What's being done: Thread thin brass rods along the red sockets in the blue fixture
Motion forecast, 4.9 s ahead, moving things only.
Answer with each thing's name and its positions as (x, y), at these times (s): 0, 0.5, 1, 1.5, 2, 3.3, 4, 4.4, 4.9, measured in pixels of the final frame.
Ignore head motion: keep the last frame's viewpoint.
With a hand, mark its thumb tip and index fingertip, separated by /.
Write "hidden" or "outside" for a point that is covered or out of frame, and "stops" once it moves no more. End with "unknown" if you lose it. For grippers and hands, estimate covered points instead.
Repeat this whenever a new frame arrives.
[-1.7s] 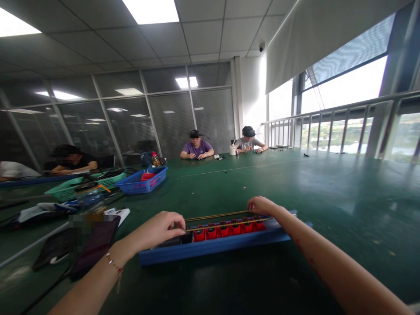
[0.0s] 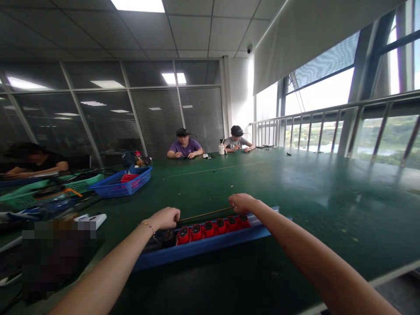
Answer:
thin brass rod: (205, 214) (204, 208) (201, 220) (199, 224) (202, 223) (205, 212) (201, 219) stops
thin brass rod: (205, 214) (204, 209) (202, 221) (201, 225) (204, 224) (206, 224) (206, 223) (204, 215) (199, 209)
thin brass rod: (205, 214) (204, 210) (202, 222) (202, 226) (204, 225) (204, 227) (196, 228) stops
left hand: (172, 224)/(177, 223) (173, 219)/(177, 214) (172, 224)/(171, 229) (171, 227)/(171, 234) (170, 226)/(171, 232) (167, 225)/(166, 232) (164, 231)/(163, 235) (161, 222)/(162, 226) (171, 217)/(169, 220)
right hand: (237, 208)/(232, 206) (245, 203)/(237, 201) (238, 207)/(236, 209) (236, 213)/(232, 216) (240, 208)/(246, 216) (242, 197)/(245, 204) (242, 209)/(240, 210) (238, 213)/(239, 210) (240, 214)/(239, 213)

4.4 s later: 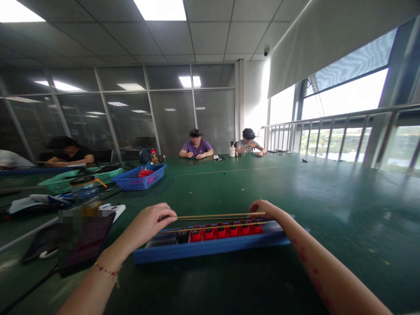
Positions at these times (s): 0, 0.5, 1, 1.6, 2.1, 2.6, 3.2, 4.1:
thin brass rod: (214, 220) (214, 220) (214, 220) (214, 220) (214, 220) (214, 220) (219, 206) (219, 222)
thin brass rod: (220, 216) (212, 209) (215, 218) (215, 218) (215, 218) (215, 218) (219, 206) (219, 223)
thin brass rod: (217, 227) (217, 227) (217, 227) (216, 227) (210, 205) (217, 219) (219, 207) (218, 224)
left hand: (177, 218)/(177, 222) (184, 214)/(183, 217) (190, 219)/(190, 219) (180, 231)/(183, 230) (178, 208)/(178, 210) (188, 219)/(190, 220) (186, 213)/(188, 214) (184, 221)/(183, 224)
right hand: (250, 218)/(251, 214) (252, 219)/(251, 218) (252, 216)/(246, 215) (254, 214)/(247, 216) (252, 216)/(245, 196) (252, 214)/(244, 213) (253, 207)/(250, 207) (252, 215)/(254, 219)

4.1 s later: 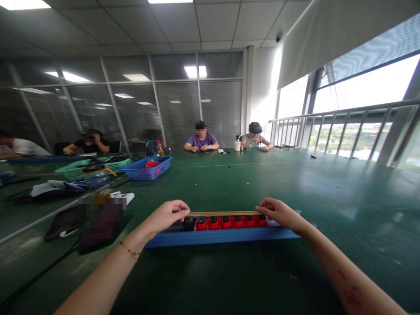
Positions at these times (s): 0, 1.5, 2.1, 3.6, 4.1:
thin brass rod: (225, 213) (242, 200) (221, 205) stops
thin brass rod: (225, 214) (232, 217) (227, 217) (218, 215) (233, 203)
left hand: (190, 210)/(189, 213) (191, 213)/(189, 217) (183, 215)/(182, 221) (194, 207)/(193, 206) (194, 208)/(190, 209)
right hand: (258, 208)/(259, 211) (281, 189)/(282, 200) (260, 207)/(254, 206) (272, 210)/(276, 218) (280, 188)/(283, 199)

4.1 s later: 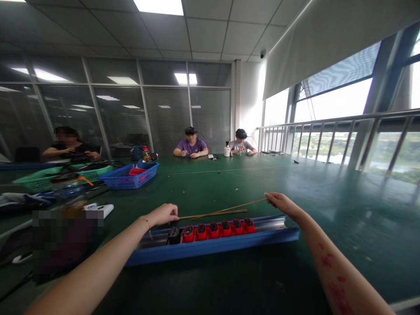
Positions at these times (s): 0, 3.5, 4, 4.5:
thin brass rod: (222, 210) (207, 218) stops

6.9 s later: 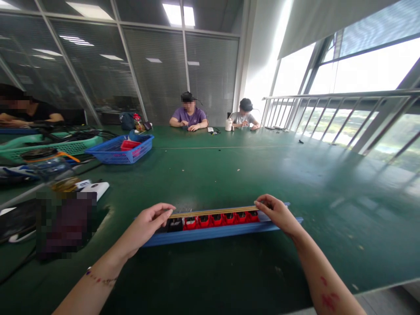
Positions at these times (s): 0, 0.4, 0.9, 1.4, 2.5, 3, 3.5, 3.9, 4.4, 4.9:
thin brass rod: (213, 211) (214, 211) (215, 213) (214, 214) (212, 198) stops
thin brass rod: (213, 212) (214, 213) (215, 216) (215, 217) (208, 216) (219, 206) (213, 201) stops
thin brass rod: (213, 214) (214, 213) (214, 217) (213, 216) (205, 217) (205, 217) (205, 217) (205, 217) (215, 215) (210, 199)
left hand: (172, 211)/(175, 209) (171, 212)/(174, 209) (173, 215)/(178, 213) (172, 216)/(170, 223) (175, 196)/(175, 197) (174, 201)/(177, 201) (175, 200)/(178, 200) (181, 196)/(181, 198) (192, 218)/(188, 223) (180, 197)/(178, 200)
right hand: (257, 204)/(256, 204) (258, 205)/(256, 205) (259, 206)/(254, 207) (256, 206)/(253, 210) (259, 211)/(258, 214) (273, 193)/(272, 201) (250, 197)/(251, 198) (242, 196)/(240, 193) (244, 196)/(241, 196) (251, 191)/(246, 190)

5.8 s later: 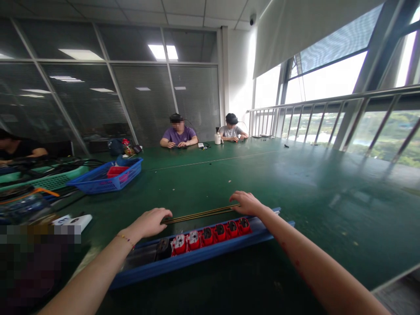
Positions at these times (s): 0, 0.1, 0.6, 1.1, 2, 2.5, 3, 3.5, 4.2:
thin brass rod: (202, 213) (202, 213) (200, 213) (204, 224) (201, 231) (203, 231) (203, 231) (213, 220) (204, 212)
thin brass rod: (202, 214) (202, 214) (200, 213) (203, 227) (199, 235) (201, 235) (199, 235) (207, 232) (201, 233)
thin brass rod: (202, 217) (202, 217) (201, 214) (205, 227) (202, 233) (204, 234) (205, 233) (211, 231) (206, 234)
left hand: (167, 223)/(173, 219) (163, 225)/(169, 223) (165, 221)/(168, 222) (164, 235)/(168, 230) (164, 237)/(165, 239) (164, 237)/(164, 238) (164, 238)/(165, 241) (165, 238)/(165, 239) (154, 240)/(156, 247)
right hand: (235, 208)/(232, 202) (235, 209)/(230, 206) (240, 208)/(235, 207) (246, 215)/(243, 210) (241, 218)/(243, 218) (242, 216)/(244, 217) (243, 217)/(246, 218) (258, 200)/(260, 211) (243, 207)/(241, 208)

